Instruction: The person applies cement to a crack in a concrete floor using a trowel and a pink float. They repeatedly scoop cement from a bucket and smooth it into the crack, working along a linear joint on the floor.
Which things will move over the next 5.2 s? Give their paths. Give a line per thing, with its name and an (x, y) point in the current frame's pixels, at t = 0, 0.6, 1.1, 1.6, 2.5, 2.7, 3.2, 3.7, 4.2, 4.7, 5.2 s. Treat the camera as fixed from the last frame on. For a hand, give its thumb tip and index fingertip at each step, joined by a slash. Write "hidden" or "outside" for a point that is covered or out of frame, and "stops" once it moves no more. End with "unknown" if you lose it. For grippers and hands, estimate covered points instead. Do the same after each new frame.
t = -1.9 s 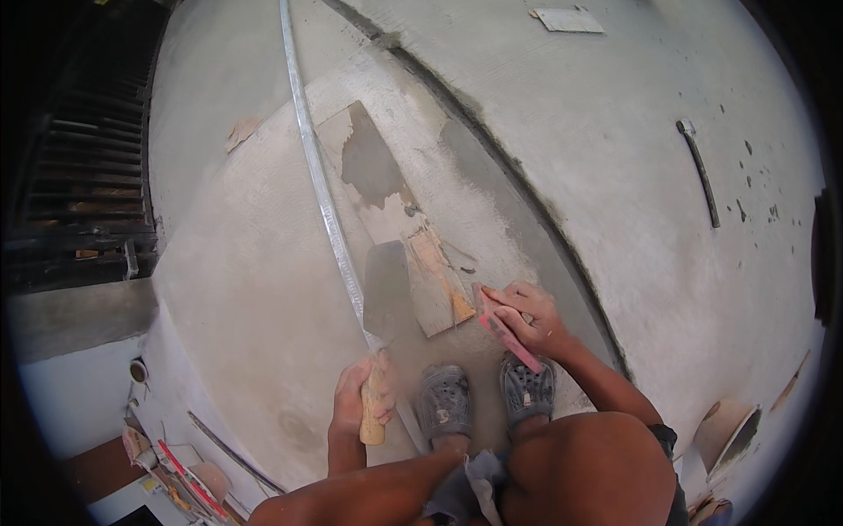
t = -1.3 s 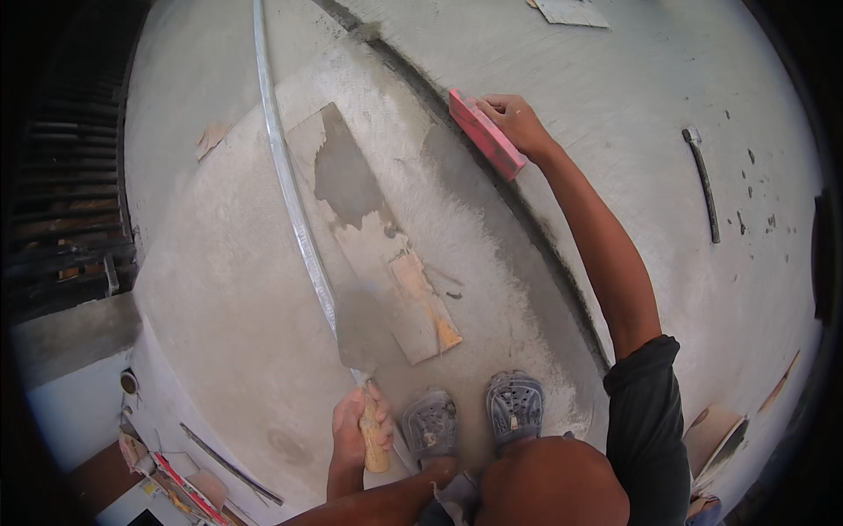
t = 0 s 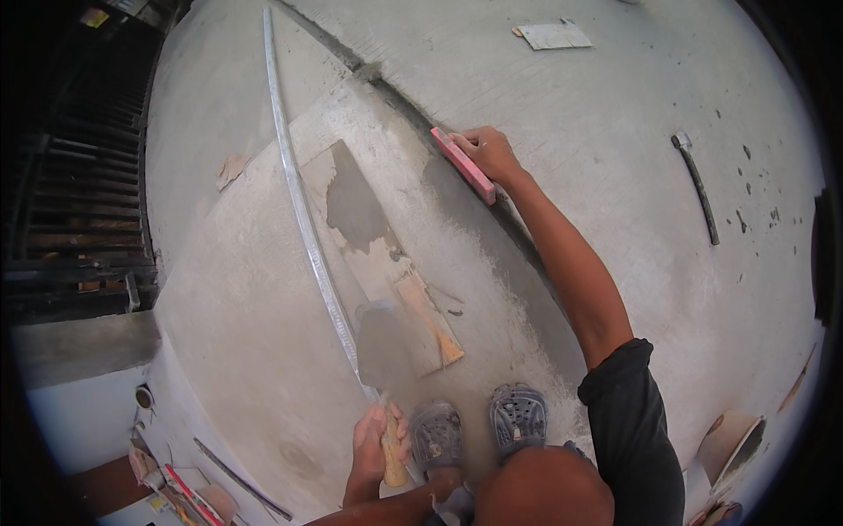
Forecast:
wooden-handled steel trowel: (385, 385) (392, 383) (396, 382) (399, 387) (406, 384) (404, 383) (405, 383) (410, 384) (403, 384) stops
pink rectangular float: (464, 166) (548, 271) (563, 281) (614, 339) (505, 319) (494, 324) (488, 310) (492, 249) (467, 272) (512, 315) (511, 344)
left hand: (375, 408)/(395, 414) (379, 406)/(399, 414) (384, 407)/(404, 415) (388, 410)/(407, 416) (393, 403)/(412, 411) (396, 402)/(415, 410) (396, 403)/(412, 410) (397, 404)/(414, 410) (393, 402)/(409, 409) stops
right hand: (452, 137)/(458, 147) (536, 245)/(537, 247) (556, 256)/(554, 256) (613, 313)/(602, 316) (499, 301)/(505, 275) (492, 303)/(496, 277) (481, 289)/(482, 265) (480, 237)/(482, 219) (463, 248)/(463, 229) (503, 299)/(510, 275) (508, 322)/(508, 298)

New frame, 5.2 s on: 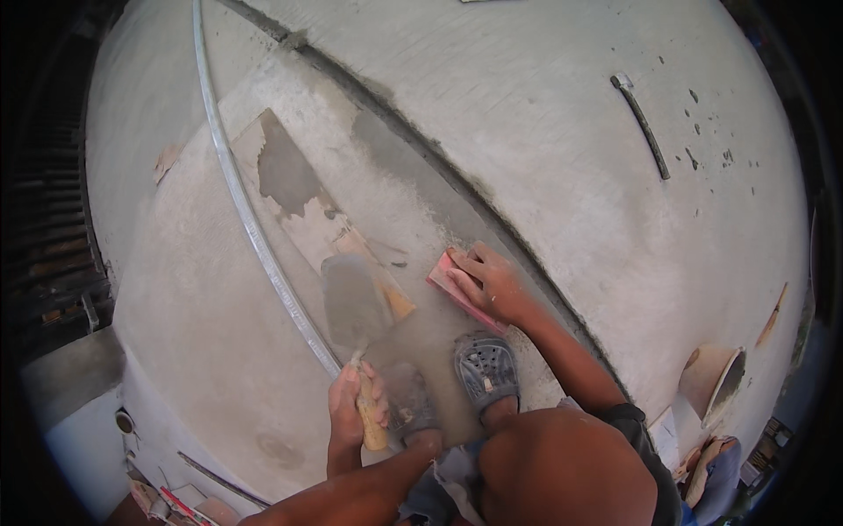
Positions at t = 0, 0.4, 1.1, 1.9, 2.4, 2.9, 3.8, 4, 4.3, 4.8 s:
wooden-handled steel trowel: (358, 343) (377, 327) (386, 350) (371, 359) (378, 356) stops
pink rectangular float: (468, 289) (484, 280) (468, 373) (484, 258) (466, 301) (479, 255) (500, 214) (542, 254) (512, 216) (534, 224)
left hand: (352, 366)/(370, 371) (362, 352)/(381, 360) (380, 365)/(400, 380) (363, 377)/(382, 385) (370, 376)/(388, 385) stops
right hand: (461, 266)/(458, 242) (468, 261)/(469, 237) (445, 352)/(430, 356) (469, 252)/(474, 227) (459, 280)/(462, 256) (461, 248)/(464, 227) (485, 190)/(489, 194) (524, 224)/(526, 231) (498, 189)/(499, 192) (518, 196)/(515, 203)

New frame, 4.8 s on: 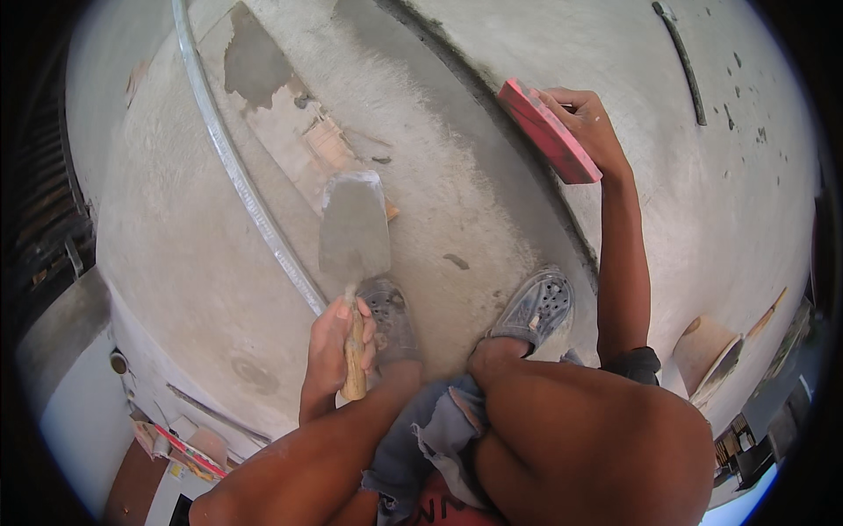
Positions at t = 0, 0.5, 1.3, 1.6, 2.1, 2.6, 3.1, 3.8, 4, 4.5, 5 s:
wooden-handled steel trowel: (352, 276) (359, 277) (368, 255) (368, 254) (374, 253) (352, 250) (341, 259) (342, 262) (344, 262) (336, 257) (330, 256)
pink rectangular float: (549, 133) (559, 156) (516, 133) (528, 160) (510, 130) (563, 234) (459, 208) (430, 194) (461, 135) (416, 125) (400, 116)
left hand: (340, 303)/(365, 313) (344, 304)/(370, 313) (350, 280)/(371, 291) (349, 281)/(373, 291) (351, 280)/(376, 291) (326, 285)/(354, 294) (323, 293)/(350, 299) (324, 294)/(350, 301) (325, 294)/(351, 300) (319, 291)/(344, 296) (313, 291)/(341, 293)
right hand: (533, 96)/(528, 106) (540, 119)/(536, 125) (507, 100)/(506, 109) (512, 125)/(515, 133) (501, 100)/(502, 109) (558, 193)/(540, 189) (456, 185)/(464, 153) (427, 160)/(430, 133) (444, 122)/(451, 99) (406, 97)/(412, 78) (384, 89)/(387, 72)

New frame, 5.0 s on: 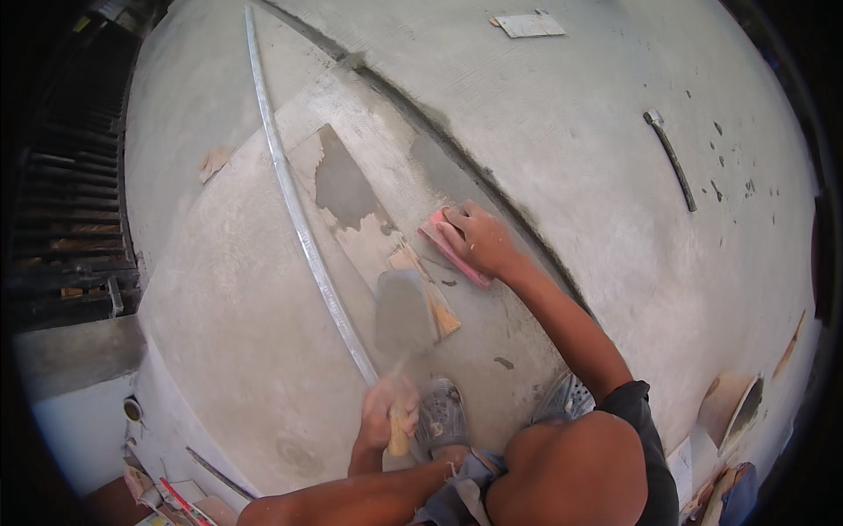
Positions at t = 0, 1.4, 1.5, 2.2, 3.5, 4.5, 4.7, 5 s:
wooden-handled steel trowel: (402, 356) (396, 353) (397, 353) (397, 342) (384, 338) (386, 365) stops
pink rectangular float: (457, 246) (431, 165) (429, 167) (432, 312) (535, 250) (455, 145) stops
left hand: (387, 383)/(408, 388) (385, 379)/(405, 383) (386, 379)/(406, 383) (385, 366)/(410, 373) (366, 355)/(387, 363) (377, 385)/(401, 390) stops
right hand: (446, 224)/(446, 209) (415, 152)/(418, 141) (413, 155)/(416, 145) (429, 312)/(413, 284) (548, 230)/(531, 215) (441, 140)/(454, 124) stops

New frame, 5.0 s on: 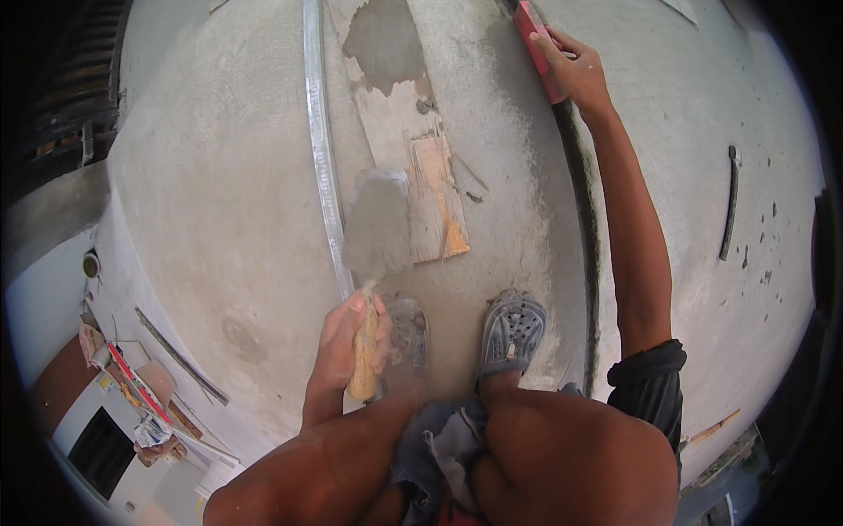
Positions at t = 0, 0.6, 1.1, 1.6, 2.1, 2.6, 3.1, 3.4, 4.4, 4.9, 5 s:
wooden-handled steel trowel: (370, 276) (384, 275) (394, 276) (401, 277) (401, 279) (406, 276) (400, 274) stops
pink rectangular float: (540, 51) (550, 74) (556, 94) (564, 125) (576, 168) (587, 215) (605, 159) (557, 71) (546, 72) (560, 104) (560, 109)
left hand: (355, 297)/(379, 310) (367, 297)/(390, 309) (378, 299)/(400, 313) (382, 298)/(402, 314) (383, 298)/(403, 313) (388, 297)/(408, 312) (381, 294)/(401, 308) (380, 294)/(399, 309) (381, 297)/(402, 313) stops
right hand: (532, 39)/(545, 30) (542, 62)/(553, 51) (547, 87)/(558, 72) (562, 119)/(570, 101) (572, 164)/(580, 141) (584, 215)/(592, 190) (610, 156)/(611, 133) (558, 61)/(564, 49) (547, 70)/(547, 42) (564, 106)/(563, 75) (567, 112)/(565, 80)

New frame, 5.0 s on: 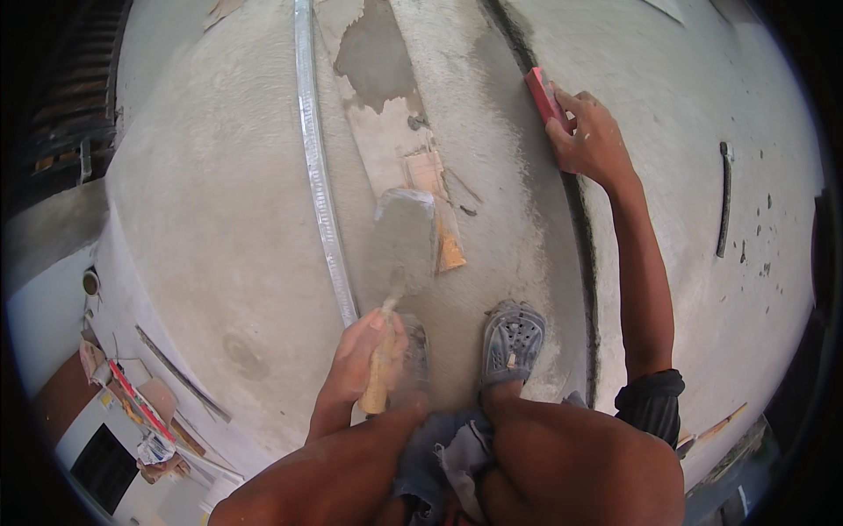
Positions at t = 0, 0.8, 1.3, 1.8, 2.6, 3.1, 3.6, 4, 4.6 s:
pink rectangular float: (551, 118) (567, 157) (577, 192) (600, 222) (573, 176) (572, 153) (701, 253) (613, 186) (559, 50)
right hand: (557, 121)/(554, 89) (575, 166)/(570, 127) (583, 203)/(580, 163) (602, 234)/(606, 194) (581, 188)/(579, 147) (574, 169)/(577, 130) (711, 269)/(709, 218) (651, 177)/(623, 145) (575, 39)/(553, 33)

